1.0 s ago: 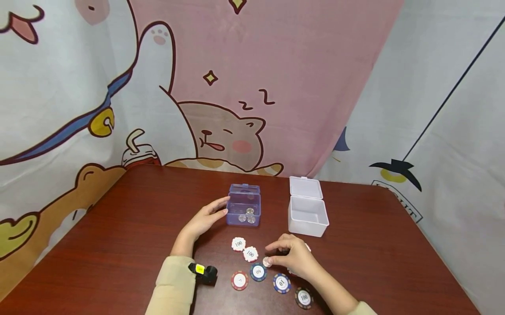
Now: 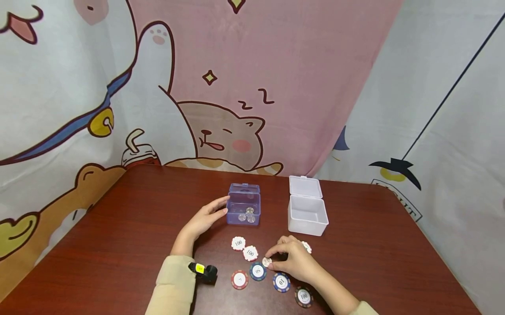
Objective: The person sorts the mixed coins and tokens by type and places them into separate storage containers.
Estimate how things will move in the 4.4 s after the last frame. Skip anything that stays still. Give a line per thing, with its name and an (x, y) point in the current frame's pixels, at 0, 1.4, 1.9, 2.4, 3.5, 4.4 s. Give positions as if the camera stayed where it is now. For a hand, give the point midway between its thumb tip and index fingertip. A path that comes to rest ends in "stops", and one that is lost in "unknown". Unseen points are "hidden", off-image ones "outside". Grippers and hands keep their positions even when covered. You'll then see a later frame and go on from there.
silver coin: (267, 262) (267, 256) (262, 244) (258, 229) (254, 201) (250, 199)
right hand: (271, 264) (275, 256) (270, 244) (266, 230) (262, 202) (259, 199)

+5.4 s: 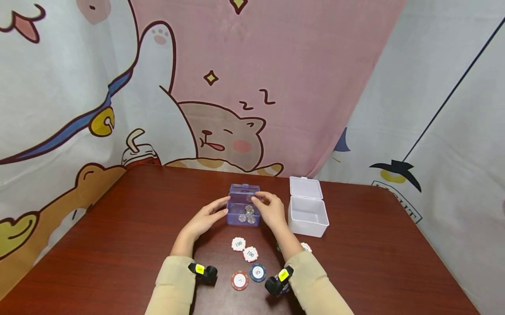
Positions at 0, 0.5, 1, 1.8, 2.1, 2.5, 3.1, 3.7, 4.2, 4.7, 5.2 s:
right hand: (259, 196) (263, 195) (271, 199) (303, 211) (318, 212) (333, 211) (340, 209) (334, 209) stops

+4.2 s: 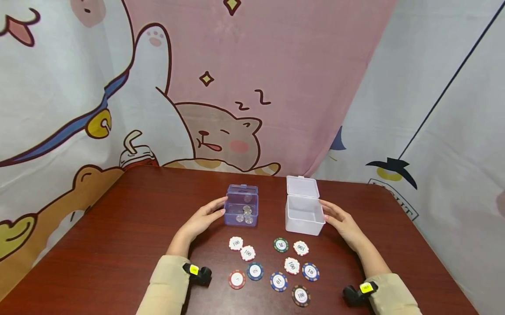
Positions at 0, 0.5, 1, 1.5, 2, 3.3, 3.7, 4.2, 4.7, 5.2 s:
white 100 poker chip: (236, 243) (236, 243) (236, 243) (236, 243) (236, 243) (236, 243) (240, 238) (254, 232) (269, 227) (279, 219)
left hand: (231, 205) (229, 203) (223, 214) (230, 232) (240, 244) (244, 247) (248, 242) (262, 235) (277, 230) (288, 221)

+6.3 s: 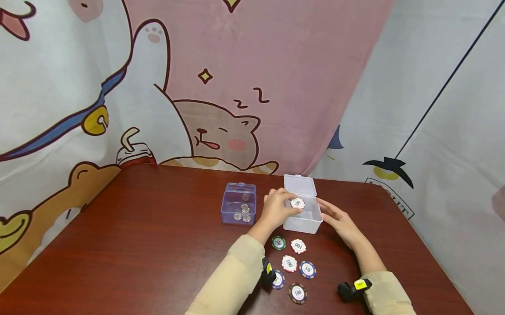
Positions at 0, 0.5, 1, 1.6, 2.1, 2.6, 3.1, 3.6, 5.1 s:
white 100 poker chip: (297, 203) (296, 202) (292, 214) stops
left hand: (306, 204) (304, 203) (304, 202) (304, 203) (299, 214) (295, 226) (290, 239) stops

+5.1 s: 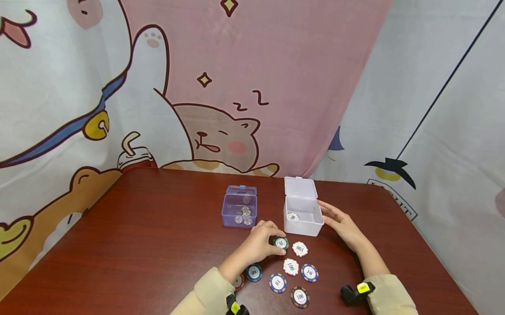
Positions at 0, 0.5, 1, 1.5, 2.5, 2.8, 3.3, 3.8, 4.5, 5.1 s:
green poker chip: (281, 243) (285, 233) (293, 217) (294, 209) (296, 218) stops
left hand: (291, 245) (296, 235) (304, 219) (305, 209) (305, 205) (306, 204) (304, 205) (306, 222) (307, 245) (307, 247)

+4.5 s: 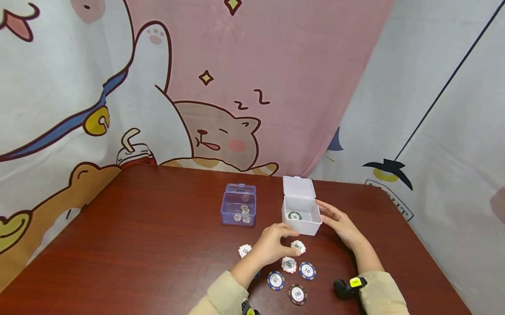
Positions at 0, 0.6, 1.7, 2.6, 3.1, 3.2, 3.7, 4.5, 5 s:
white 100 poker chip: (298, 247) (298, 247) (298, 248) (298, 243) (300, 233) (300, 229) (298, 213) (294, 206) hidden
left hand: (306, 243) (306, 246) (308, 250) (308, 245) (311, 235) (310, 231) (308, 213) (304, 206) (303, 206)

